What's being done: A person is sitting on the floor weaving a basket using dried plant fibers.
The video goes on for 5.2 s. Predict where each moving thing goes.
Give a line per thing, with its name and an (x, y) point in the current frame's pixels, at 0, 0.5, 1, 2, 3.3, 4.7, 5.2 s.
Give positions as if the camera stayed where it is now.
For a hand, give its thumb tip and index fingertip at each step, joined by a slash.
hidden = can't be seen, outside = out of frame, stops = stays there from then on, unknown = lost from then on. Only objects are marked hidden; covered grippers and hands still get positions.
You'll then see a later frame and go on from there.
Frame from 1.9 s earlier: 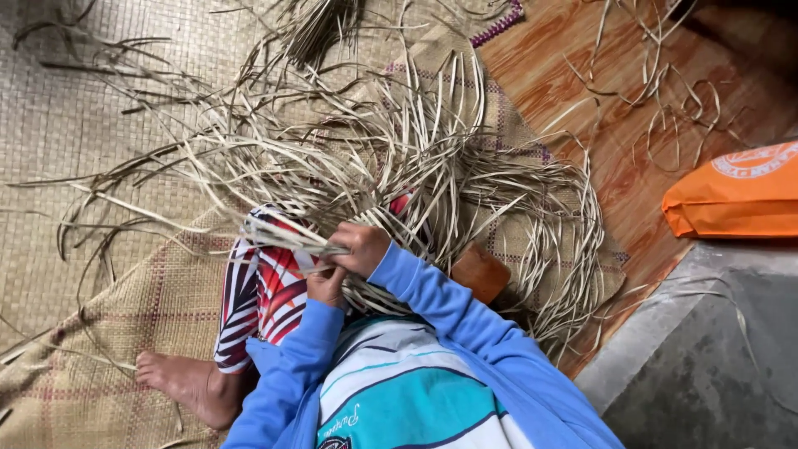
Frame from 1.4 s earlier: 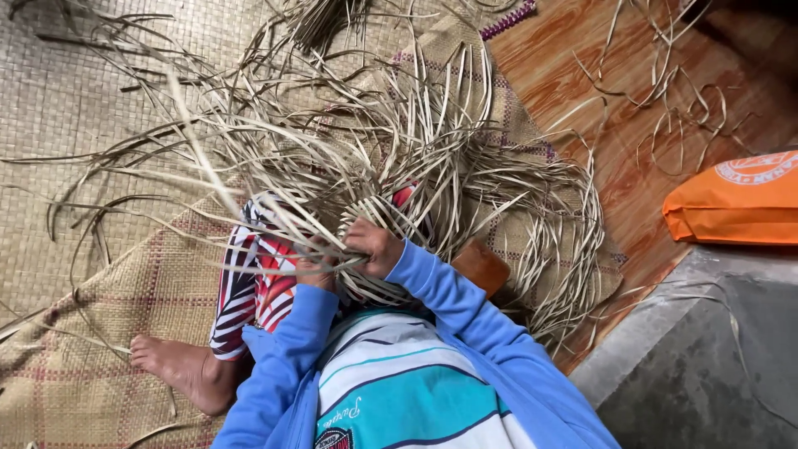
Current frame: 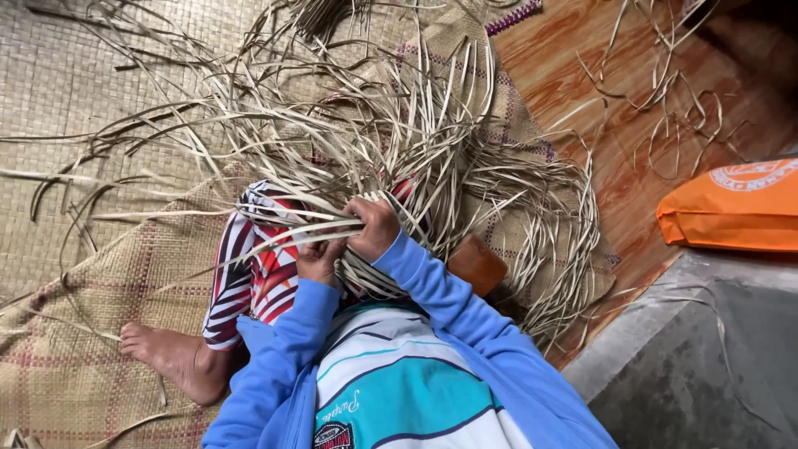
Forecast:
partly woven basket with long loose fiber strands: (364, 234) (365, 227) (365, 222) (369, 221) (345, 237) (342, 212) (333, 214)
left hand: (339, 240)/(328, 235) (332, 241)/(325, 232) (343, 238)/(339, 235) (335, 249)/(330, 244) (304, 221)/(315, 231) (299, 187)/(321, 206) (292, 226)/(303, 224)
right hand: (334, 232)/(345, 218) (345, 251)/(345, 245) (343, 254)/(338, 243) (328, 236)/(332, 226) (529, 312)/(524, 298) (384, 241)/(381, 218) (507, 91)/(520, 80)

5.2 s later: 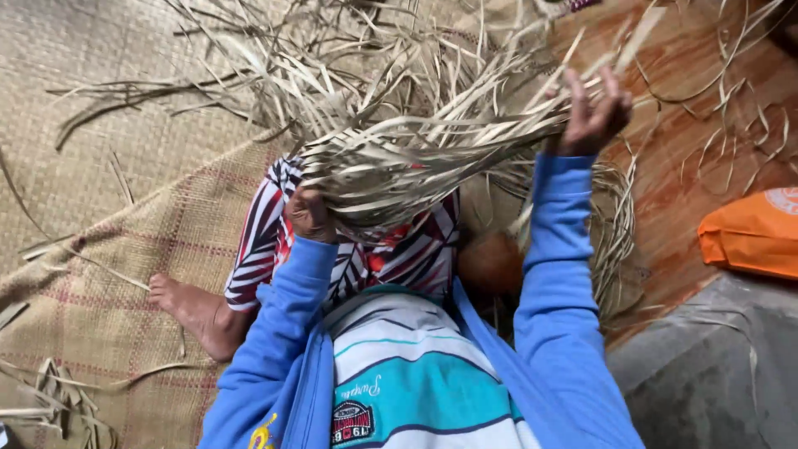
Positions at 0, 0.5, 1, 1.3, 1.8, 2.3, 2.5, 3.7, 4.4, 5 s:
partly woven basket with long loose fiber strands: (362, 185) (400, 211) (389, 213) (385, 215) (378, 215) (387, 221) (389, 219) (392, 229) (392, 224) (384, 220)
left hand: (317, 190)/(329, 190) (379, 229)/(378, 228) (403, 231)/(388, 214) (386, 220)/(377, 215) (362, 236)/(354, 226) (378, 201)/(380, 214) (389, 206)/(381, 225) (391, 236)/(388, 239) (381, 218)/(381, 224) (389, 222)/(385, 230)
right hand: (562, 79)/(577, 69) (407, 221)/(424, 151) (373, 239)/(405, 215) (374, 256)/(396, 226) (375, 250)/(370, 238) (393, 244)/(400, 217) (391, 211)/(395, 201) (355, 132)/(354, 127) (395, 195)/(394, 193) (354, 238)/(350, 235)

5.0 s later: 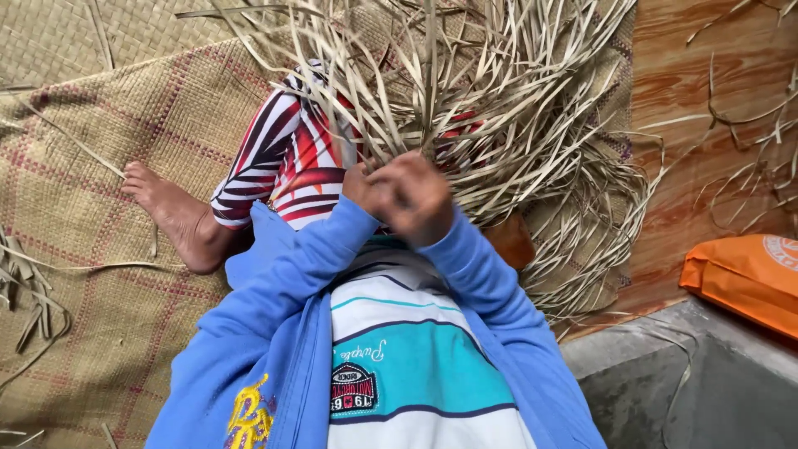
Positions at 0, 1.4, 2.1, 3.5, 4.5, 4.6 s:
partly woven basket with long loose fiber strands: (405, 168) (388, 164) (395, 165) (396, 174) (400, 177) (388, 166)
left hand: (402, 170)/(396, 177) (367, 176)/(345, 184) (378, 187)/(352, 153) (388, 167)/(377, 189) (383, 169)/(377, 180) (363, 161)/(358, 171)
right hand: (374, 183)/(371, 179) (379, 193)/(374, 166) (384, 199)/(396, 168) (409, 174)/(411, 157) (494, 179)/(486, 175) (659, 156)/(651, 154)

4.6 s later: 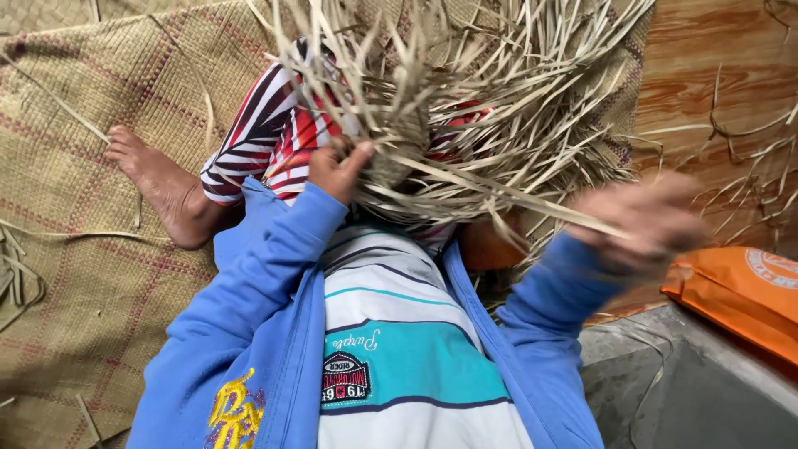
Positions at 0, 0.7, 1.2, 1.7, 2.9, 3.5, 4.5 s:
partly woven basket with long loose fiber strands: (397, 156) (408, 162) (408, 170) (410, 179) (420, 187) (419, 176) (413, 179)
left hand: (372, 148)/(365, 157) (384, 167)/(379, 172) (392, 175)/(390, 175) (408, 181)/(399, 187) (418, 177)/(407, 185) (420, 181)/(405, 188) (417, 165)/(392, 197)
right hand: (663, 176)/(655, 174) (429, 160)/(432, 154) (419, 178)/(424, 166) (410, 177)/(404, 163) (429, 187)/(427, 181) (421, 151)/(425, 148) (422, 193)/(421, 186)

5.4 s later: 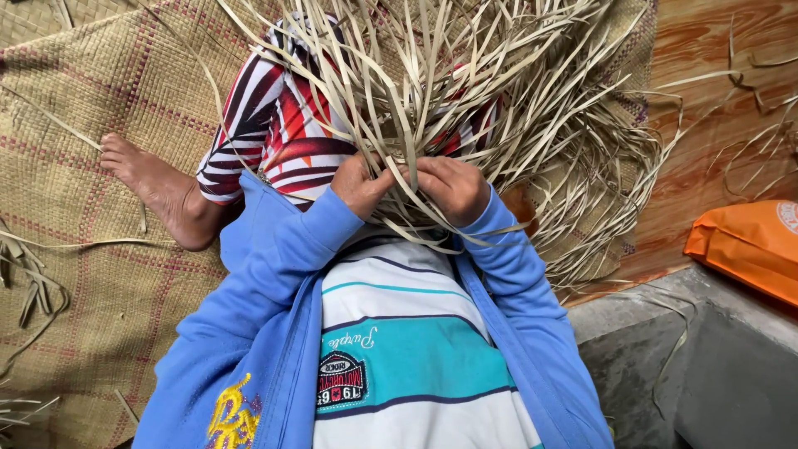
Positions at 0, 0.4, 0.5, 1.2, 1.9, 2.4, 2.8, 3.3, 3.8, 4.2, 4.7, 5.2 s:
partly woven basket with long loose fiber strands: (401, 160) (401, 157) (402, 157) (404, 165) (400, 160) (400, 162) (395, 168) (387, 170) (391, 164) (388, 155) (394, 167) (391, 164)
left hand: (409, 159)/(392, 183) (405, 166)/(391, 180) (406, 167)/(395, 184) (403, 168)/(391, 180) (392, 157)/(386, 153) (403, 149)/(397, 162) outside (367, 161)/(350, 170) (370, 173)/(365, 174) (352, 153)/(359, 157) (370, 161)/(372, 166) (369, 164)/(367, 165)
right hand: (415, 177)/(408, 172) (404, 156)/(402, 157) (401, 155)/(406, 153) (421, 195)/(423, 188) (641, 193)/(672, 251) (405, 205)/(409, 182) (400, 203)/(402, 198) (379, 213)/(397, 183) (381, 191)/(401, 188) (544, 183)/(558, 185) (405, 168)/(407, 149) (411, 165)/(403, 141)

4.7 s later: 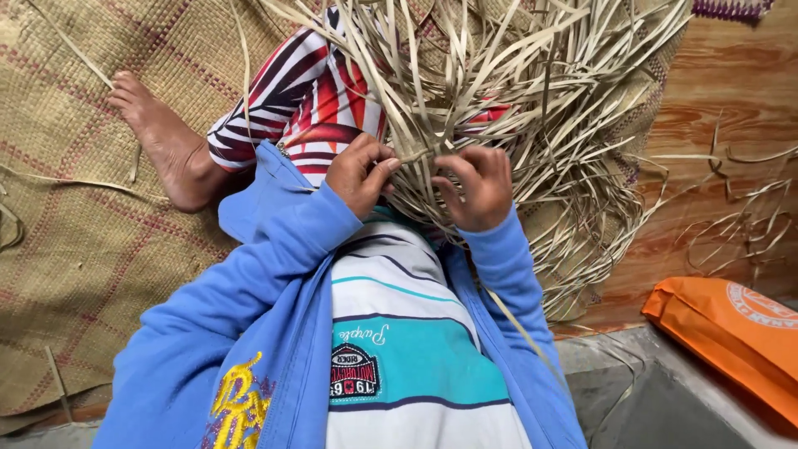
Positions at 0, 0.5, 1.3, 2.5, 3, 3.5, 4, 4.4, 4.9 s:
partly woven basket with long loose fiber strands: (418, 168) (415, 164) (404, 163) (418, 163) (415, 169) (416, 168) (416, 174) (416, 166) (442, 184)
left hand: (397, 157)/(396, 162) (396, 159)/(392, 161) (391, 160)/(400, 157) (400, 162)/(405, 150) (404, 152)/(408, 155) (404, 165)/(408, 156) (409, 160)/(404, 154) (402, 163)/(407, 148) (392, 152)/(382, 149)
right hand: (431, 172)/(438, 154) (431, 170)/(434, 145) (406, 169)/(392, 170) (418, 141)/(411, 142) (421, 166)/(424, 175) (414, 157)/(415, 146) (435, 171)/(430, 166) (391, 190)/(418, 169) (556, 258)/(629, 204)

